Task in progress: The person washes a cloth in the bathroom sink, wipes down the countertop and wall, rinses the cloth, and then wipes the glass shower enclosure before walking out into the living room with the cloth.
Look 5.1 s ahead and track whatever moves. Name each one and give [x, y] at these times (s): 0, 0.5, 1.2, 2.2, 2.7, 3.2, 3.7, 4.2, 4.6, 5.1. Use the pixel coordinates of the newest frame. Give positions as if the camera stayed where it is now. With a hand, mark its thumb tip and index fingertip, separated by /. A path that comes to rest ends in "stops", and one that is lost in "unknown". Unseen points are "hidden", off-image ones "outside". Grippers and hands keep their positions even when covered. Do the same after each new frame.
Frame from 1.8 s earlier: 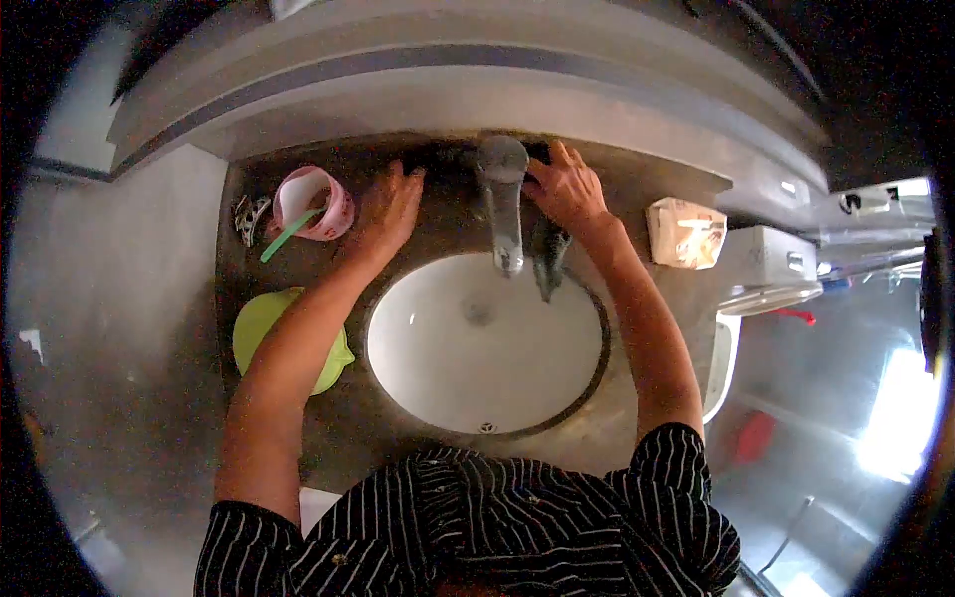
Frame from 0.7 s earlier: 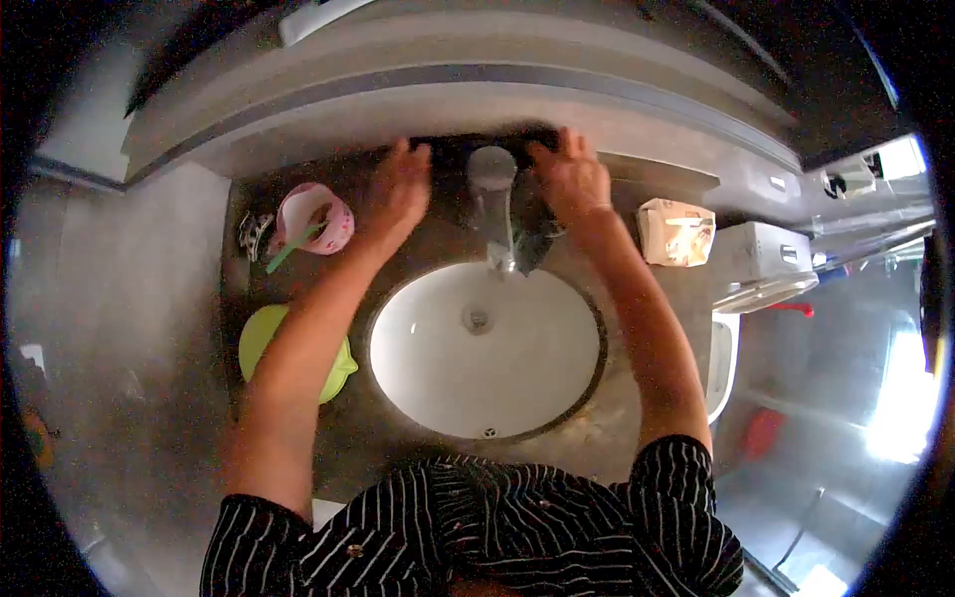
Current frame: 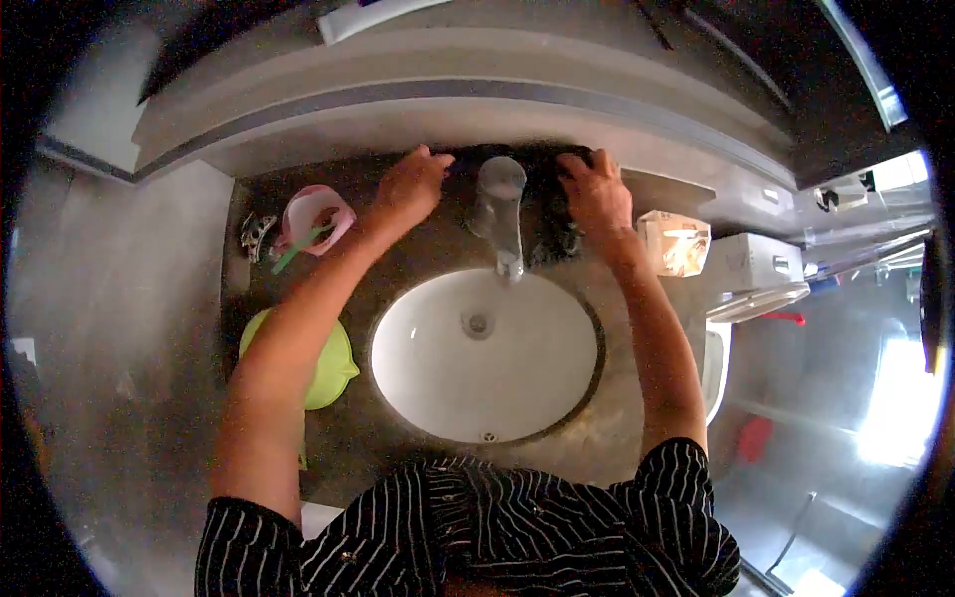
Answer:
dark green and blue cloth: [546, 187] [532, 196] [626, 199] [533, 244] [627, 411] [629, 375] [626, 400] [577, 470] [393, 500] [644, 424]
green plastic water ladle: [306, 363] [306, 363] [306, 363] [306, 363] [306, 363] [306, 363] [306, 363] [306, 363] [298, 363] [307, 395]
left hand: [432, 172]/[445, 158] [480, 197]/[498, 181] [517, 175]/[562, 140] [475, 247]/[469, 234] [589, 437]/[595, 417] [537, 452]/[542, 431] [320, 485]/[306, 477] [332, 473]/[306, 456] [318, 449]/[300, 439] [310, 469]/[306, 466]
right hand: [569, 177]/[567, 158] [553, 230]/[550, 204] [694, 235]/[707, 215] [524, 248]/[525, 224] [688, 379]/[695, 361] [659, 380]/[669, 359] [643, 411]/[675, 378] [568, 493]/[580, 488] [421, 515]/[405, 510] [664, 423]/[675, 405]

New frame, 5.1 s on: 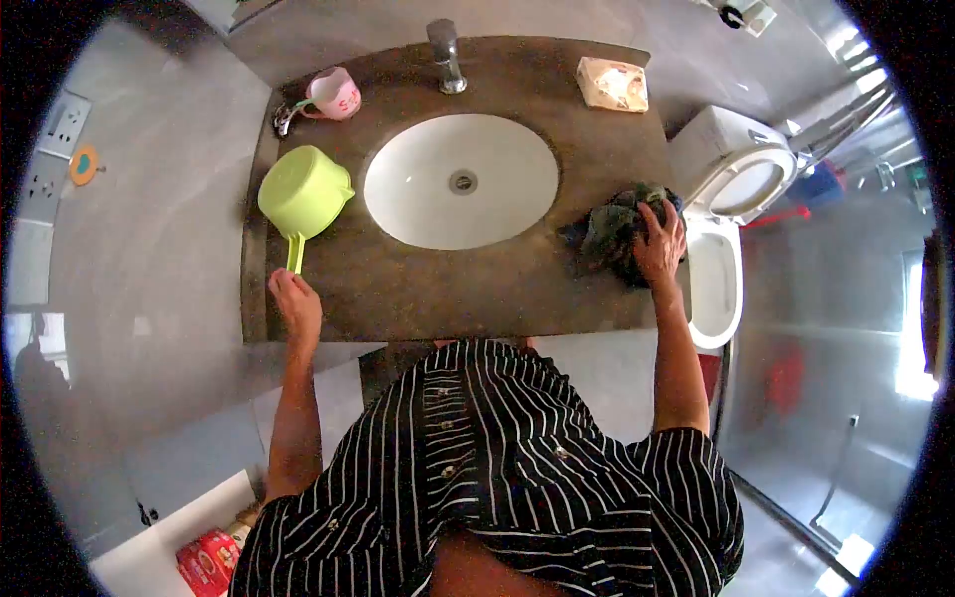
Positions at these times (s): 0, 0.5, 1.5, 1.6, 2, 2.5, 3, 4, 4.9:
dark green and blue cloth: [619, 234] [494, 279] [396, 311] [342, 319] [282, 185] [288, 291] [298, 210] [357, 87] [293, 115]
green plastic water ladle: [304, 194] [538, 155] [651, 207] stops
pink mug with green toothbrush: [333, 94] [333, 94] [333, 94] [333, 94] [333, 94] [333, 94] [305, 91] [296, 196] [296, 196]
left hand: [296, 278]/[292, 274] [450, 246]/[448, 234] [345, 325]/[335, 315] [307, 352]/[298, 344] [260, 372]/[255, 366] [266, 147]/[259, 139] [290, 111]/[296, 113] [288, 121]/[281, 106] [282, 154]/[277, 146]
right hand: [642, 234]/[644, 206] [520, 317]/[509, 299] [437, 319]/[419, 316] [373, 319]/[356, 317] [283, 200]/[272, 185] [293, 300]/[278, 299] [313, 204]/[301, 200] [330, 120]/[349, 89] [299, 130]/[284, 118]

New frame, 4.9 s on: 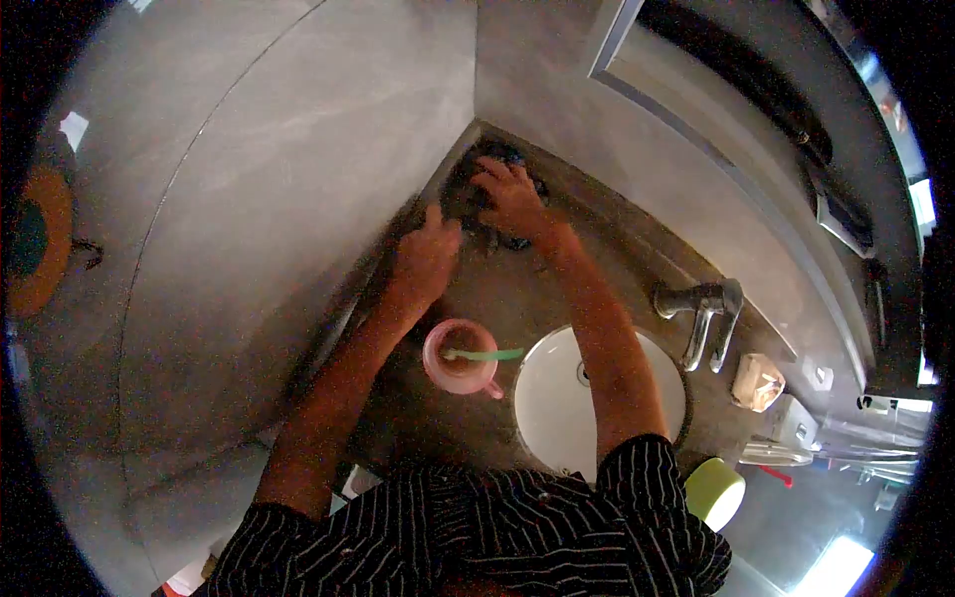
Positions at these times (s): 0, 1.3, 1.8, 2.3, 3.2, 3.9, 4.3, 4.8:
dark green and blue cloth: [486, 188] [487, 141] [629, 242] [614, 252] [500, 392] [323, 397] [391, 296] [360, 474]
pink mug with green toothbrush: [460, 357] [460, 357] [460, 357] [460, 357] [596, 224] stops
black and silver hair claw clip: hidden [423, 265] [516, 190] [507, 190] stops
left hand: [451, 247]/[450, 230] [414, 277]/[401, 253] [519, 186]/[506, 165] [437, 332]/[411, 287] [573, 230]/[555, 204] [327, 490]/[320, 478] [297, 530]/[291, 521] [338, 587]/[334, 583]
right hand: [482, 215]/[473, 181] [492, 164]/[486, 136] [611, 269]/[622, 237] [587, 282]/[604, 250] [499, 406]/[507, 367] [332, 415]/[327, 377] [383, 307]/[408, 271] [381, 495]/[367, 477]

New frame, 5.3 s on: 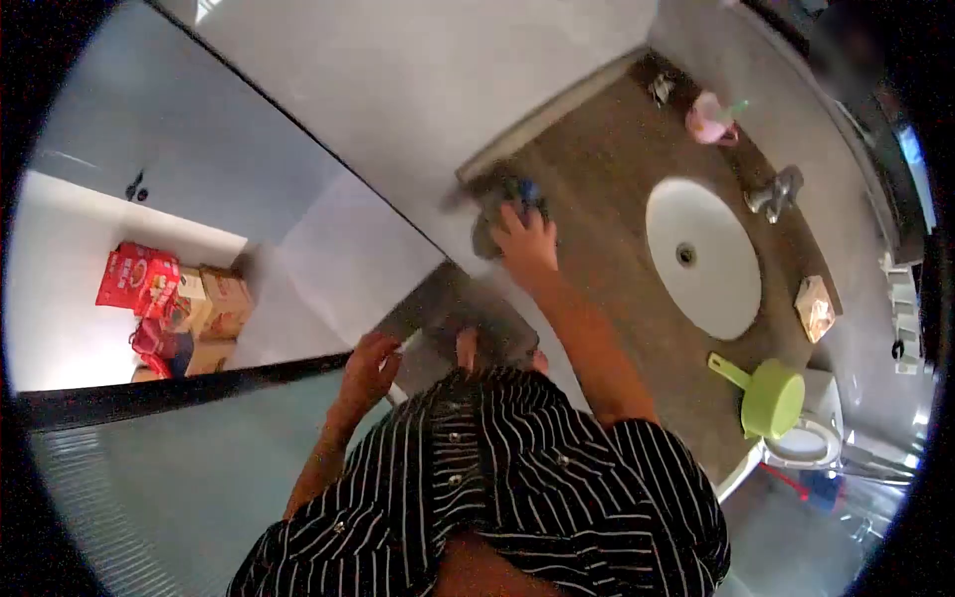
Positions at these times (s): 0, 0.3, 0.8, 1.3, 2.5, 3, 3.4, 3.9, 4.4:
dark green and blue cloth: [507, 213] [419, 151] [365, 17] hidden hidden hidden hidden [559, 9] [644, 2]
left hand: [395, 357]/[394, 342] [348, 339]/[346, 328] [329, 341]/[327, 331] [337, 328]/[333, 318] [349, 250]/[344, 240] [370, 232]/[363, 221] [374, 241]/[367, 233] [401, 232]/[395, 222] [384, 275]/[378, 266]
right hand: [504, 254]/[496, 226] [418, 213]/[423, 157] [343, 48]/outside unknown

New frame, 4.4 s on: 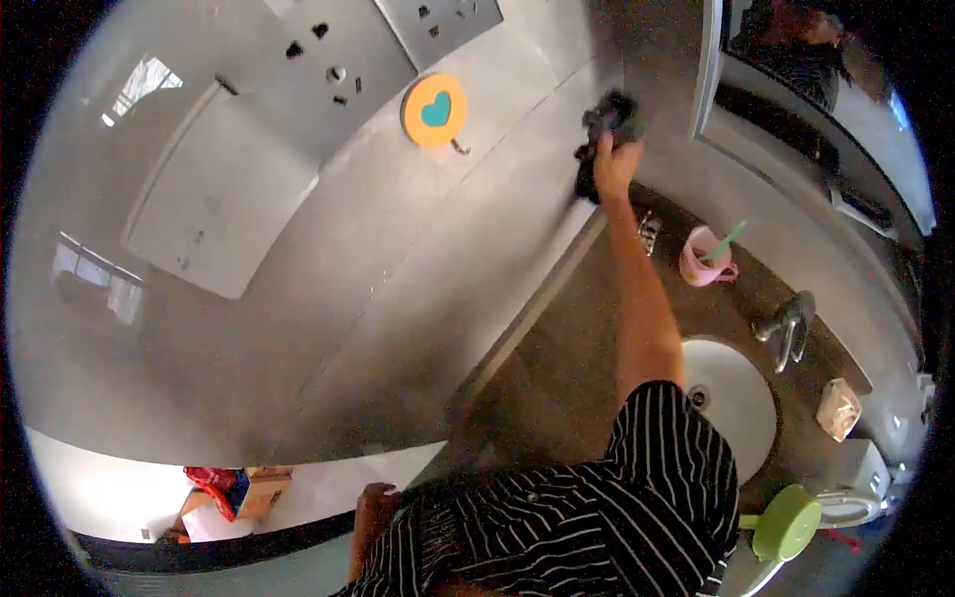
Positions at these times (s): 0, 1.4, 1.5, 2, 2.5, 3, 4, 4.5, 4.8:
dark green and blue cloth: [604, 137] [550, 454] [572, 468] [625, 453] [630, 467] [651, 457] [707, 386] [706, 399] [707, 403]
left hand: [396, 497]/[390, 489] [412, 502]/[415, 494] [420, 506]/[423, 499] [527, 529]/[532, 518] [593, 473]/[583, 439] [642, 447]/[638, 433] [753, 391]/[748, 391] [710, 385]/[719, 397] [708, 384]/[702, 376]
right hand: [602, 133]/[623, 130] [546, 484]/[556, 463] [567, 498]/[580, 478] [625, 468]/[649, 441] [807, 328]/[811, 307] [713, 372]/[713, 365] [712, 402]/[719, 390] [713, 387]/[721, 386] [731, 425]/[738, 419]

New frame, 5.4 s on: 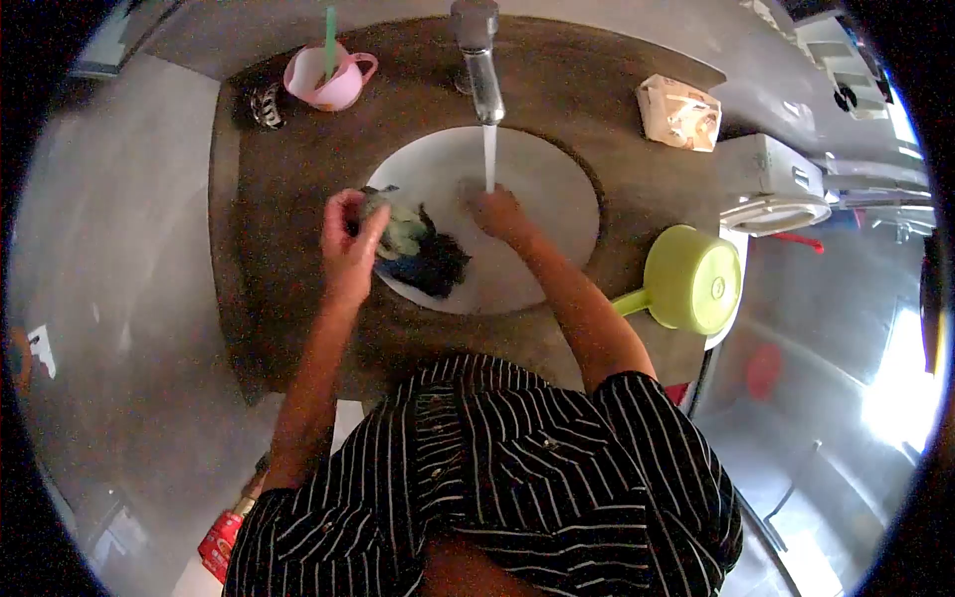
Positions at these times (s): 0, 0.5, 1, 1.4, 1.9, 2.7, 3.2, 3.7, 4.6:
dark green and blue cloth: [412, 243] [430, 211] [503, 186] [422, 227] [470, 212] [470, 210] [439, 211] [457, 207] [456, 208]
left hand: [381, 209]/[365, 195] [415, 220]/[414, 202] [512, 209]/[510, 166] [427, 211]/[445, 194] [411, 179]/[424, 197] [422, 203]/[420, 192] [429, 224]/[425, 188] [436, 195]/[423, 197] [396, 179]/[415, 192]
right hand: [480, 194]/[479, 182] [473, 190]/[472, 186] [527, 196]/[527, 167] [393, 288]/[394, 245] [515, 220]/[517, 193] [530, 217]/[538, 214] [436, 273]/[431, 202] [494, 225]/[506, 194] [491, 227]/[483, 204]

